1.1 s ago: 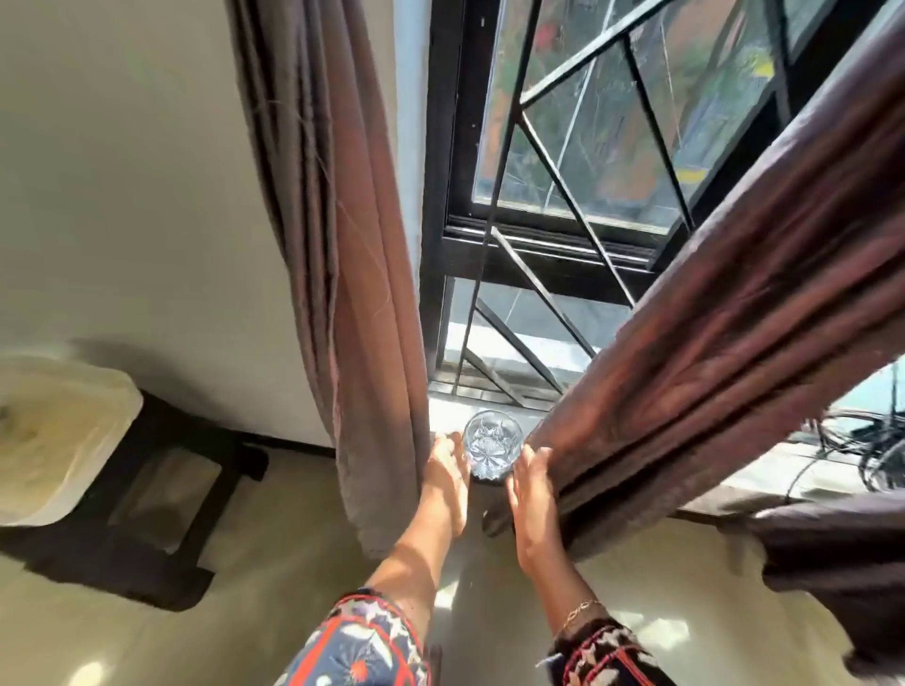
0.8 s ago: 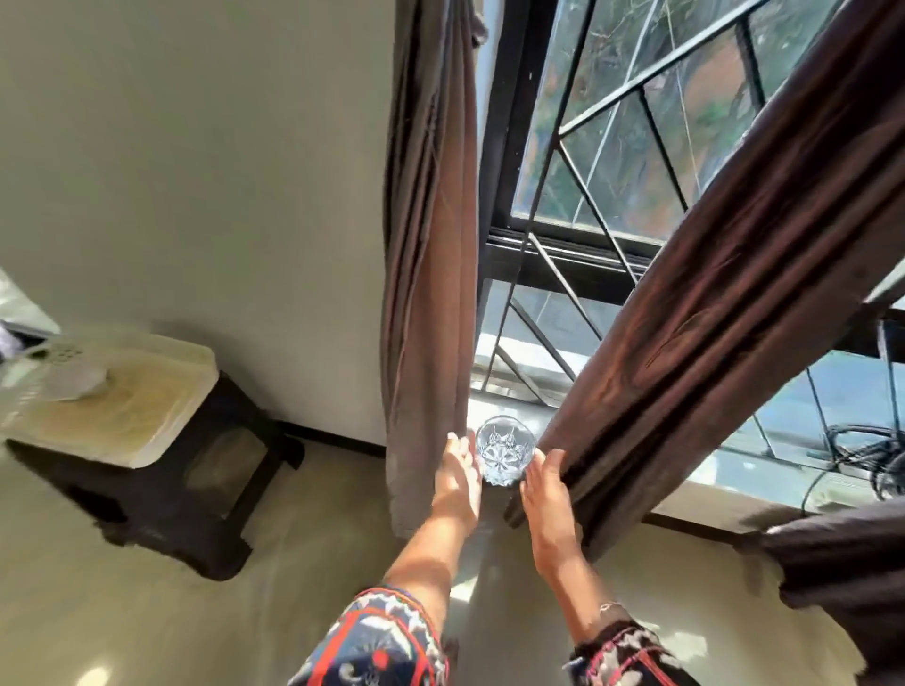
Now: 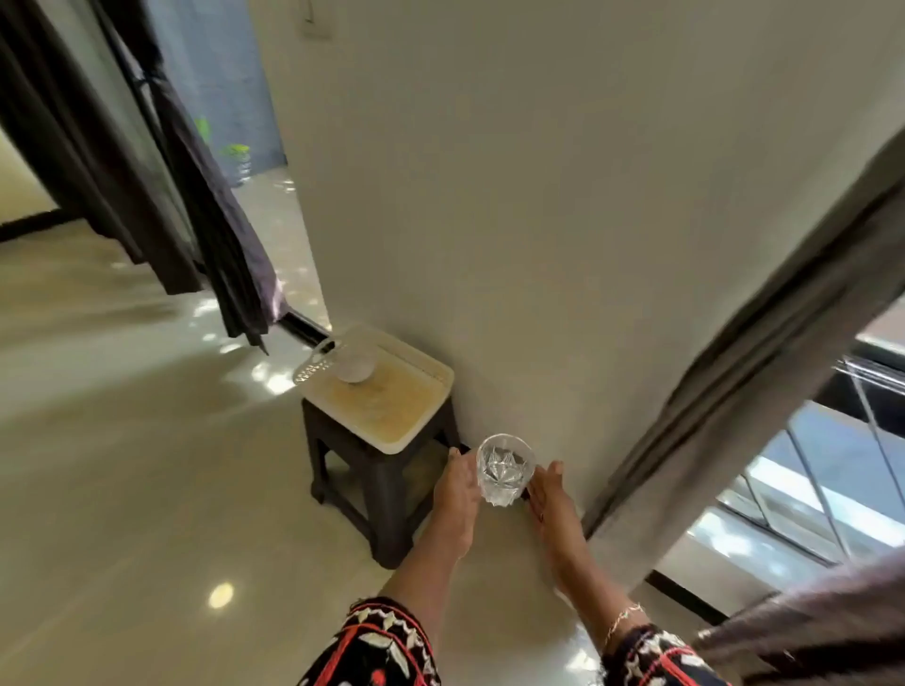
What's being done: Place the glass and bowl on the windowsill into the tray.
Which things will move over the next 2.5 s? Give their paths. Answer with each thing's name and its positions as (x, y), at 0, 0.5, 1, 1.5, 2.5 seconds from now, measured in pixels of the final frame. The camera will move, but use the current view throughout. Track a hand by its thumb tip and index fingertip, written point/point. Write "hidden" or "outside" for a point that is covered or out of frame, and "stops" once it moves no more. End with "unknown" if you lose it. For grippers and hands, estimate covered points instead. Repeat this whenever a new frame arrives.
clear cut-pattern glass: (503, 470) (411, 396) (398, 347) (397, 353) (395, 368)
left hand: (455, 446)/(487, 449) (375, 382)/(402, 384) (366, 340)/(389, 341) (365, 345)/(388, 354) (377, 351)/(388, 372)
right hand: (545, 459)/(513, 451) (444, 375)/(425, 389) (422, 326)/(413, 341) (414, 336)/(411, 351) (409, 351)/(406, 370)

